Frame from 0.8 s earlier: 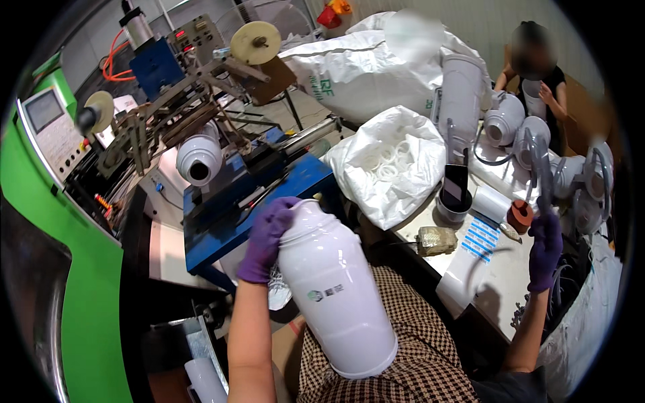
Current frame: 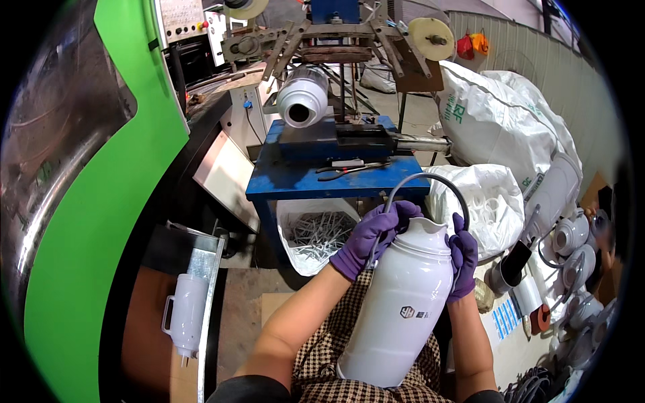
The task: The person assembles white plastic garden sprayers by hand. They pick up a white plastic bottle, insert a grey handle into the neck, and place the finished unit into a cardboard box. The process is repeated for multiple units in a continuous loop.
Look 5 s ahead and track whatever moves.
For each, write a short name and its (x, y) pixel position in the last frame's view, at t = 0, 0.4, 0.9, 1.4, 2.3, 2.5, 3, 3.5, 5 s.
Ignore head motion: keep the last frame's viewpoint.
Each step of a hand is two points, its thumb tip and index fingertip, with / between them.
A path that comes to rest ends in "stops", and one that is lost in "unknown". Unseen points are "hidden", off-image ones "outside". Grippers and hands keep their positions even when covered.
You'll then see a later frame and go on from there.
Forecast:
white plastic bottle with printed logo: (400, 307) (396, 314) (384, 305) (390, 308) (407, 312) (410, 309) (441, 284) (355, 322) (363, 332)
grey curved plastic handle: (428, 175) (485, 333) (412, 171) (402, 164) (458, 179) (470, 184) (544, 248) (447, 244) (474, 263)
left hand: (394, 215)/(412, 211) (401, 302)/(406, 290) (358, 178)/(403, 202) (381, 215)/(410, 222) (382, 203)/(409, 203) (398, 226)/(403, 218) (352, 326)/(363, 325) (343, 299)/(349, 286) (325, 294)/(332, 284)
right hand: (465, 233)/(452, 215) (444, 238)/(414, 210) (456, 210)/(432, 198) (441, 208)/(418, 207) (478, 218)/(446, 223) (486, 224)/(450, 222) (516, 298)/(525, 272) (420, 306)/(433, 273) (486, 289)/(479, 287)

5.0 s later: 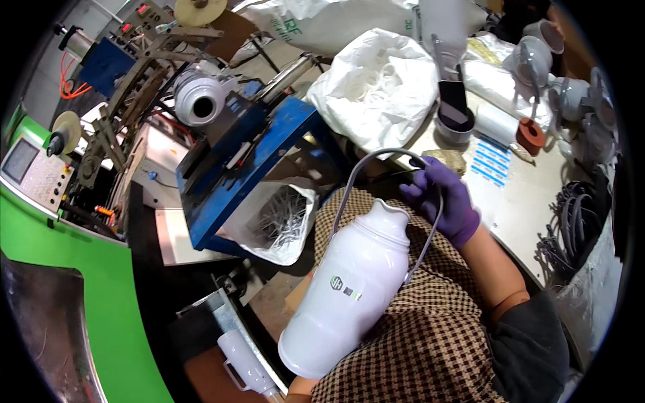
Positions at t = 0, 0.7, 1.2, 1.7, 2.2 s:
grey curved plastic handle: (395, 150) (551, 51) hidden hidden hidden
plain white plastic bottle with side grip: (245, 362) (245, 362) (245, 362) (215, 352) (225, 372)
left hand: (301, 275)/(302, 262) (283, 303)/(285, 296) (281, 393)/(286, 397) (253, 379)/(251, 379) (229, 366)/(211, 373)
right hand: (431, 165)/(422, 168) (550, 75)/(547, 68) unknown

